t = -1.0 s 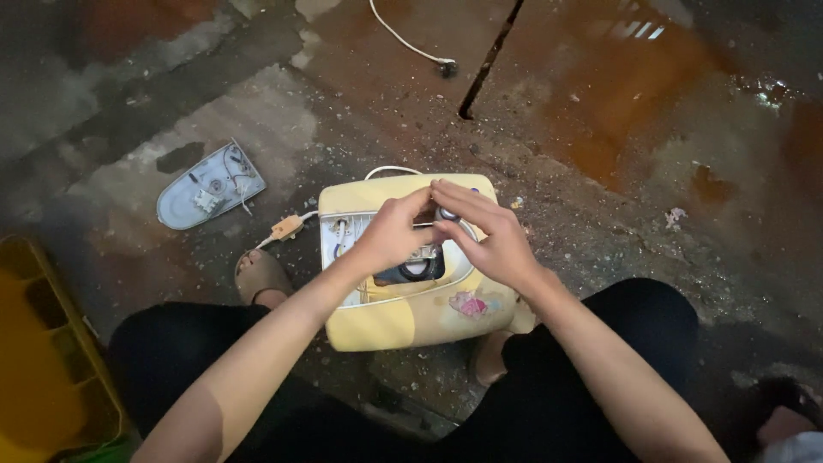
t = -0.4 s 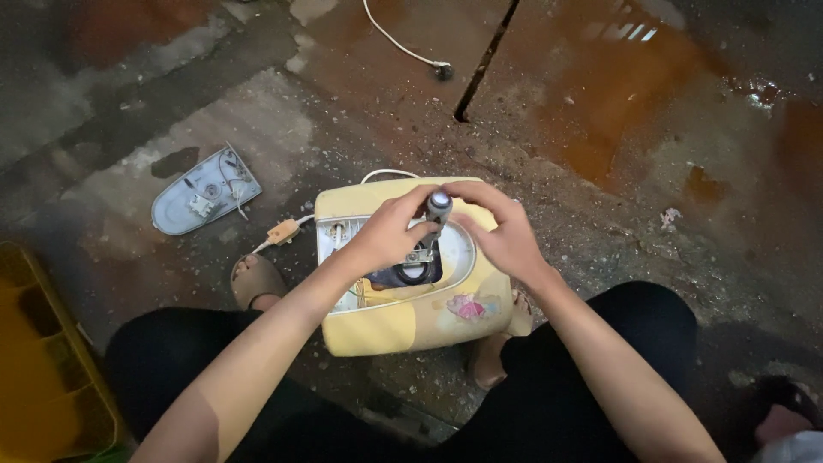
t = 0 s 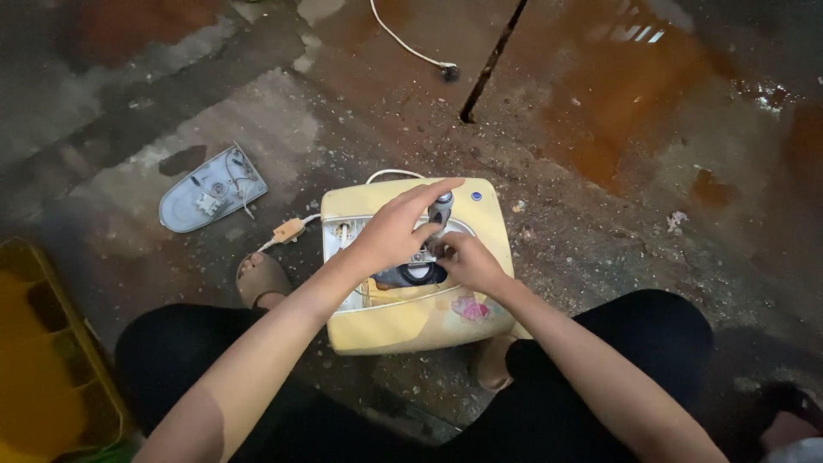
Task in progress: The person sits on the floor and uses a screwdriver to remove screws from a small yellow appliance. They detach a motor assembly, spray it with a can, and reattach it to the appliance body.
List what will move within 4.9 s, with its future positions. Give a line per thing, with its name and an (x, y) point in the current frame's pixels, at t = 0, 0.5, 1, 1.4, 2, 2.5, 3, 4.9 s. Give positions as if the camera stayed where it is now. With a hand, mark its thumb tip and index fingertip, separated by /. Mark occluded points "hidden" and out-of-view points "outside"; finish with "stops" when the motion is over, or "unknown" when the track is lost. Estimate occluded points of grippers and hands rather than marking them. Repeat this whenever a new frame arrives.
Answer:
gray-handled screwdriver: (438, 215) (432, 218) (465, 265) (467, 258) (464, 246) (462, 247) (467, 251) (472, 266)
left hand: (440, 228)/(459, 180) (436, 220)/(453, 189) (496, 327)/(494, 315) (502, 323)/(499, 308) (492, 300)/(487, 293) (494, 299)/(486, 295) (495, 306)/(488, 301) (482, 309)/(491, 300)
right hand: (439, 267)/(436, 252) (439, 264)/(436, 253) (435, 260)/(431, 246) (438, 257)/(436, 243) (461, 212)/(458, 207) (453, 207)/(449, 201) (441, 196)/(435, 197) (481, 168)/(421, 172)

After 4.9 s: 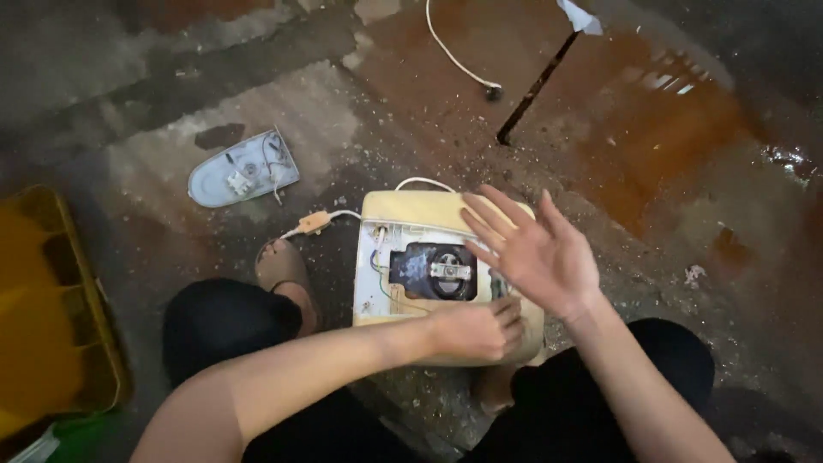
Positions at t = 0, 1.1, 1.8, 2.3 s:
gray-handled screwdriver: (499, 288) (394, 211) (393, 217) (396, 223)
left hand: (503, 332)/(513, 325) (404, 223)/(409, 196) (400, 227)/(404, 203) (402, 233)/(411, 208)
right hand: (542, 196)/(481, 188) (502, 230)/(495, 233) (493, 231)/(486, 234) (493, 232)/(487, 235)

